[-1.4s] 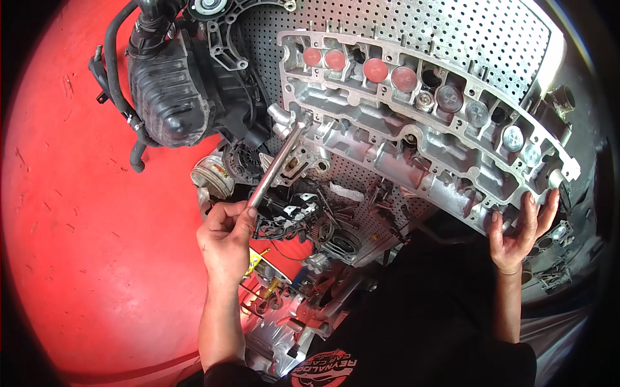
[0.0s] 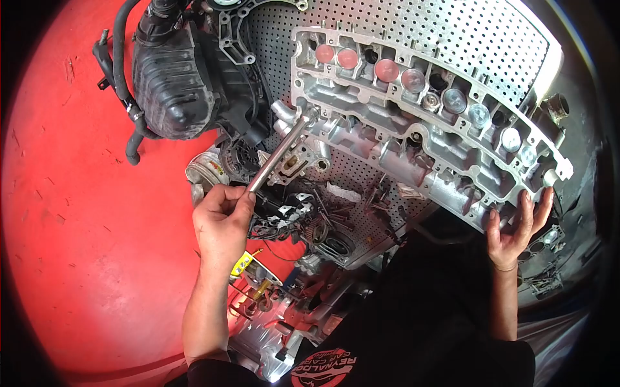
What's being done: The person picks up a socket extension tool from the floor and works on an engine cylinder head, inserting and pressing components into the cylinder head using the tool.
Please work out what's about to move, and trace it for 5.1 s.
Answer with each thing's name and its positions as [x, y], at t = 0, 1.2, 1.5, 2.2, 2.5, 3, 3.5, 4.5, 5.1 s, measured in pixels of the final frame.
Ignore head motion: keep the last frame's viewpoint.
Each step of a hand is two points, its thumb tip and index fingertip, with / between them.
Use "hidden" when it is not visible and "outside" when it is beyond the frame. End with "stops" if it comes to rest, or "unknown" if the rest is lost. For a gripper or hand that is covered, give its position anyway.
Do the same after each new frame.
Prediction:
long steel socket extension tool: [275, 159] [250, 74] [252, 71] [242, 72] [188, 97] [238, 62] [248, 51] [234, 47] [231, 54]
left hand: [249, 193]/[247, 197] [211, 101]/[201, 104] [210, 100]/[201, 105] [200, 100]/[190, 103] [159, 110]/[155, 108] [121, 79]/[151, 50] [132, 69]/[155, 47] [347, 142]/[330, 139] [364, 131]/[343, 127]
right hand: [498, 212]/[527, 191] [496, 213]/[523, 193] [496, 214]/[525, 193] [495, 215]/[527, 192] [313, 138]/[303, 14] [201, 27]/[260, 42] [195, 29]/[216, 51] [213, 59]/[277, 49] [216, 72]/[273, 55]

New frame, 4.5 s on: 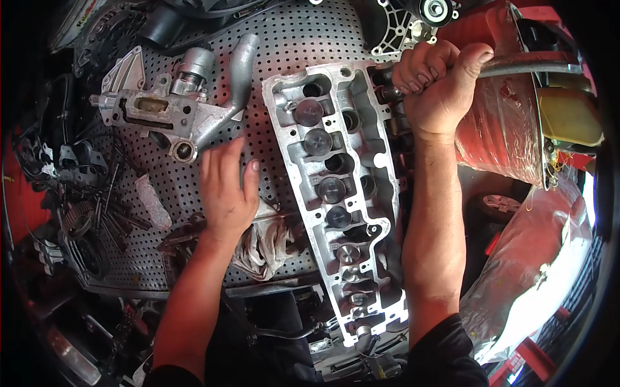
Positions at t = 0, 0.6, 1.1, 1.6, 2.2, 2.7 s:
right hand: [496, 51]/[439, 76] [491, 50]/[439, 74] [481, 45]/[433, 71] [479, 44]/[435, 72] [482, 46]/[438, 72] [488, 52]/[441, 76]

